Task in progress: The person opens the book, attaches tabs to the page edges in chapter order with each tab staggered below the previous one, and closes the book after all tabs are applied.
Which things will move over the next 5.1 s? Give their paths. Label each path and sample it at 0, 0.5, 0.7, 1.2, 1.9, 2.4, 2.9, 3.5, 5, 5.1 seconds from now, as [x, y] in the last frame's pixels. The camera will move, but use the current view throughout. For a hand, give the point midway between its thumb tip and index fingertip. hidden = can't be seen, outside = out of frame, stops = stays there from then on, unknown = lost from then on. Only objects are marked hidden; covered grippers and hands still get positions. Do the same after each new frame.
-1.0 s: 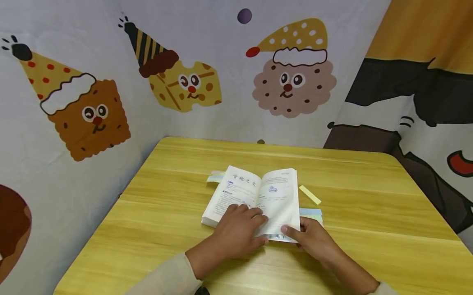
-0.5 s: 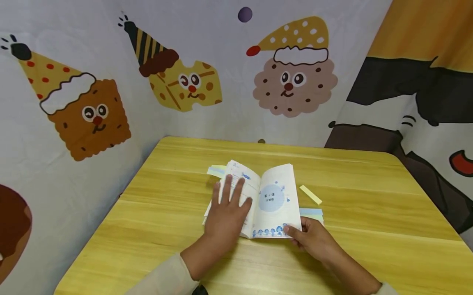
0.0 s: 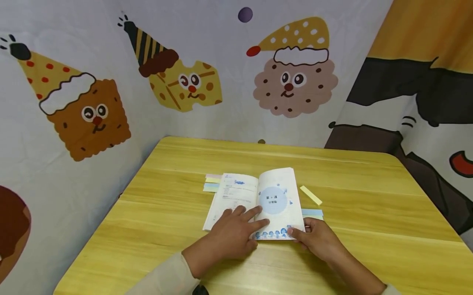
right hand: [292, 232] [310, 219] [306, 226] [308, 225] [309, 224] [315, 226] [316, 226] [315, 222] [315, 220] [316, 216]

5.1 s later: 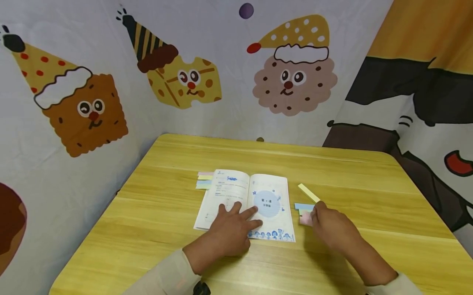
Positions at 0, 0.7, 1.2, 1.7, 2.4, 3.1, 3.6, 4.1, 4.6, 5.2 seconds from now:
yellow paperback book: [247, 206] [247, 206] [247, 206] [247, 206] [247, 206] [247, 205] [245, 203] [244, 199] [256, 203] hidden
single pink sticky tab: [307, 217] [291, 202] [287, 201] [286, 201] [286, 201] [290, 205] stops
pink sticky tab pad: [306, 222] [316, 222] stops
right hand: [314, 214] [294, 202] [289, 203] [289, 203] [287, 203] [280, 226] [276, 226] [267, 230] [265, 228] unknown

